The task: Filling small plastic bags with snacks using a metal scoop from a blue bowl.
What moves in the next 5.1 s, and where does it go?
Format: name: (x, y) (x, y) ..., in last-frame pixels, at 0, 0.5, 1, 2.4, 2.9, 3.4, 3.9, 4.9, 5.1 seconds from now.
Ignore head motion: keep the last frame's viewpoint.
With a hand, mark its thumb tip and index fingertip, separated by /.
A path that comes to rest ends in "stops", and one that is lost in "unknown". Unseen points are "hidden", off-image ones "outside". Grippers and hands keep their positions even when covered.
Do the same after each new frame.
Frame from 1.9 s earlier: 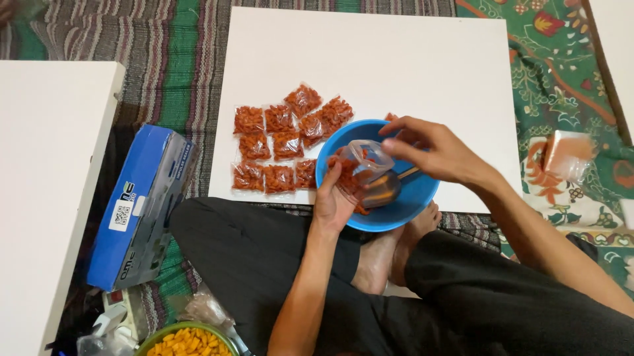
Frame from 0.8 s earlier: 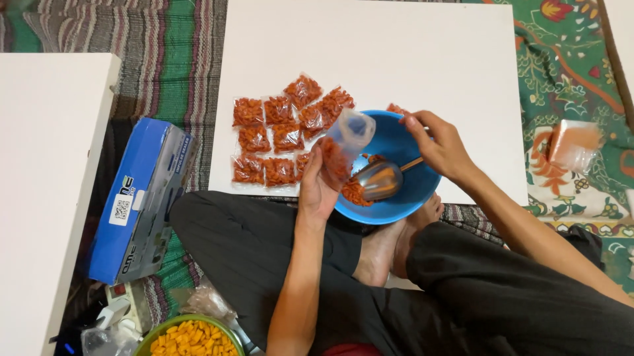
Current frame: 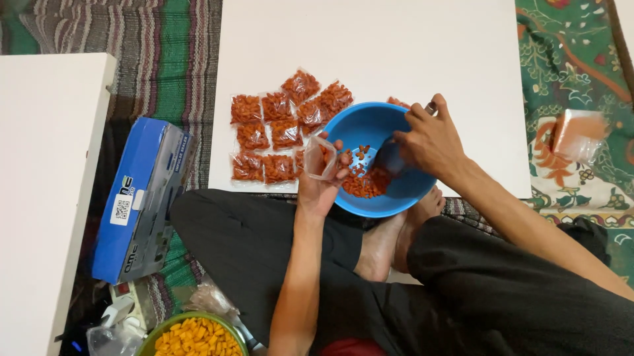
small clear plastic snack bag: (321, 159) (332, 157) (350, 156) (356, 150) (379, 159) (384, 150) (374, 164) (377, 154) (376, 154)
metal scoop: (392, 155) (389, 171) (432, 132) (399, 141) (403, 154) (411, 178) stops
left hand: (313, 146)/(324, 134) (315, 148)/(319, 132) (325, 149)/(329, 138) (345, 158)/(335, 140) (367, 162)/(349, 134) (358, 159)/(343, 124) (378, 168)/(367, 152) (366, 156)/(365, 153) (364, 158)/(364, 158)
right hand: (400, 137)/(398, 132) (399, 155)/(397, 147) (453, 115)/(454, 107) (413, 152)/(424, 122) (369, 169)/(363, 147) (388, 146)/(379, 156) (379, 166)/(371, 153) (368, 170)/(370, 152) (372, 174)/(374, 163)

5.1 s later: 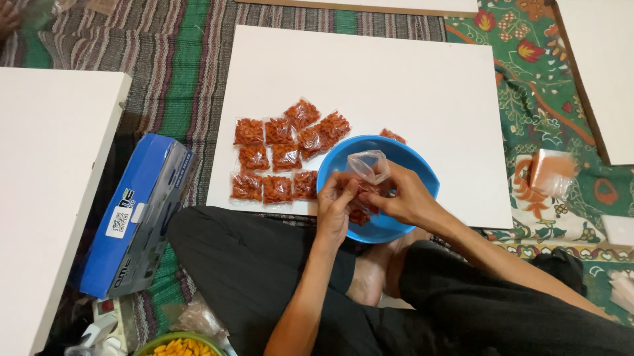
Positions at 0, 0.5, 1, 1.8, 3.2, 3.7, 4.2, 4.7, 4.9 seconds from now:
small clear plastic snack bag: (368, 176) (362, 180) (356, 176) (374, 179) (367, 189) (363, 192) (326, 178) stops
metal scoop: (401, 199) (401, 199) (401, 199) (401, 199) (401, 199) (382, 191) (372, 187) (369, 191) (370, 200)
left hand: (356, 179)/(356, 179) (357, 179)/(349, 182) (346, 175)/(346, 178) (347, 174)/(359, 166) (343, 174)/(353, 168) (346, 174)/(352, 172) (303, 166)/(317, 170) (301, 168)/(321, 170) (301, 168)/(323, 171)
right hand: (364, 194)/(366, 184) (366, 197)/(368, 181) (356, 199)/(371, 188) (369, 170)/(373, 186) (381, 168)/(375, 143) (369, 180)/(370, 173) (386, 191)/(401, 171) (387, 185)/(375, 171) (391, 192)/(376, 180)

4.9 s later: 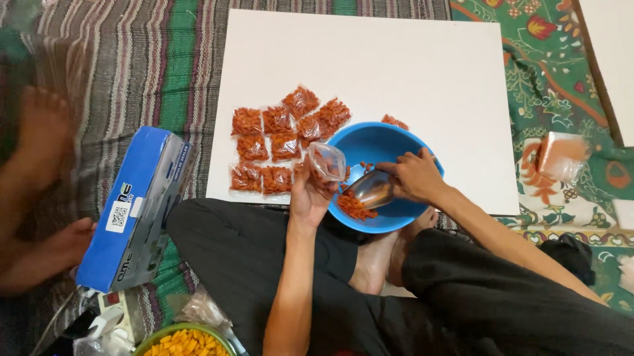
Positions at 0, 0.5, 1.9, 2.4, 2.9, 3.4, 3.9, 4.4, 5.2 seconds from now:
small clear plastic snack bag: (325, 165) (325, 165) (348, 164) (348, 164) (367, 176) (372, 177) (369, 176) (366, 179) (365, 179)
metal scoop: (373, 188) (390, 167) (432, 111) (389, 189) (387, 200) stops
left hand: (302, 157)/(324, 159) (299, 158)/(318, 158) (327, 163)/(340, 150) (324, 160)/(333, 151) (349, 168)/(357, 157) (355, 173)/(361, 165) (352, 173)/(358, 163) (349, 176)/(351, 168) (348, 175)/(355, 165)
right hand: (396, 179)/(380, 167) (417, 158)/(399, 144) (476, 85)/(467, 60) (402, 196)/(397, 158) (372, 170)/(359, 153) (362, 181)/(361, 180) (358, 174)/(356, 174) (361, 182)/(356, 175) (359, 181)/(356, 174)

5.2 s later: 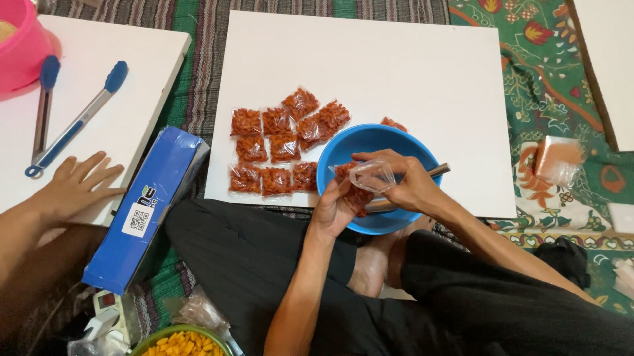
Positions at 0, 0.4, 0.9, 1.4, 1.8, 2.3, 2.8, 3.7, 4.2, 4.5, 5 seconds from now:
small clear plastic snack bag: (364, 182) (365, 181) (359, 185) (357, 186) (358, 182) (338, 174) (337, 173) (337, 171) (347, 175) (344, 174) (339, 174)
metal scoop: (384, 203) (384, 203) (384, 203) (384, 203) (384, 203) (383, 194) (381, 174) (413, 153) (420, 137) (405, 137) (412, 162)
left hand: (347, 178)/(354, 168) (348, 178)/(355, 164) (346, 181)/(351, 164) (348, 180)/(347, 169) (341, 171)/(355, 168) (316, 168)/(331, 160) (315, 170)/(329, 161) (316, 168)/(329, 158) (329, 172)/(337, 160) (328, 172)/(340, 161) (321, 173)/(331, 158)
right hand: (358, 183)/(355, 176) (364, 179)/(361, 171) (358, 193)/(352, 185) (371, 179)/(361, 160) (374, 168)/(377, 158) (391, 167)/(397, 155) (400, 169)/(393, 153) (441, 141)/(438, 134) (453, 112)/(447, 99) (447, 100)/(436, 95) (429, 156)/(435, 131)

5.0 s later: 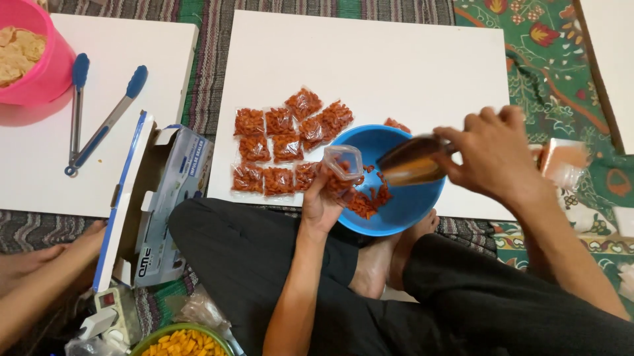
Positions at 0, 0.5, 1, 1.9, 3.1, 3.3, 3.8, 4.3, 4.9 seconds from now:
small clear plastic snack bag: (342, 172) (344, 172) (359, 186) (357, 183) (347, 181) (347, 179) (342, 172) (342, 171) (350, 173)
metal scoop: (416, 160) (395, 186) (409, 170) (409, 170) (389, 189) (391, 175) (385, 193) (407, 166) (439, 134)
left hand: (324, 171)/(334, 156) (325, 171)/(322, 166) (350, 182)/(344, 176) (342, 176)/(344, 160) (330, 173)/(334, 155) (333, 173)/(335, 156) (324, 169)/(325, 163) (325, 167)/(330, 163) (335, 172)/(340, 163)
right hand: (433, 154)/(440, 129) (422, 181)/(422, 173) (371, 192)/(354, 171) (376, 179)/(371, 141) (406, 184)/(402, 166) (410, 168)/(405, 153) (402, 182)/(402, 175) (430, 152)/(429, 147) (482, 130)/(472, 111)

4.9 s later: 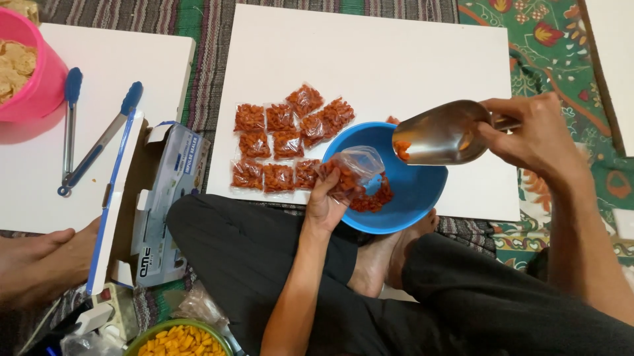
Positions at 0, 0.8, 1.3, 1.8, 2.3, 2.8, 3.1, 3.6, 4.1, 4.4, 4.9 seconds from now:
small clear plastic snack bag: (352, 172) (354, 170) (323, 169) (330, 165) (328, 166) (340, 164) (348, 168) (347, 169) (348, 170) (350, 173) (376, 175)
metal scoop: (443, 133) (432, 116) (383, 173) (402, 174) (377, 188) (426, 141) (424, 131) (409, 137) (416, 156) (387, 191) (392, 200)
left hand: (337, 172)/(342, 163) (339, 170)/(342, 160) (316, 179)/(325, 162) (323, 176)/(320, 166) (295, 162)/(317, 150) (319, 164)/(327, 150) (329, 166)/(336, 156) (325, 166)/(335, 155) (328, 171)/(333, 160) (333, 170)/(337, 160) (352, 179)/(366, 154)
right hand: (485, 130)/(475, 111) (475, 97)/(473, 73) (404, 184)/(403, 155) (423, 170)/(417, 154) (400, 181)/(388, 167) (470, 137)/(457, 115) (472, 127)/(464, 106) (454, 132)/(434, 104) (447, 153)/(439, 124) (409, 191)/(406, 171) (379, 179)/(383, 179)

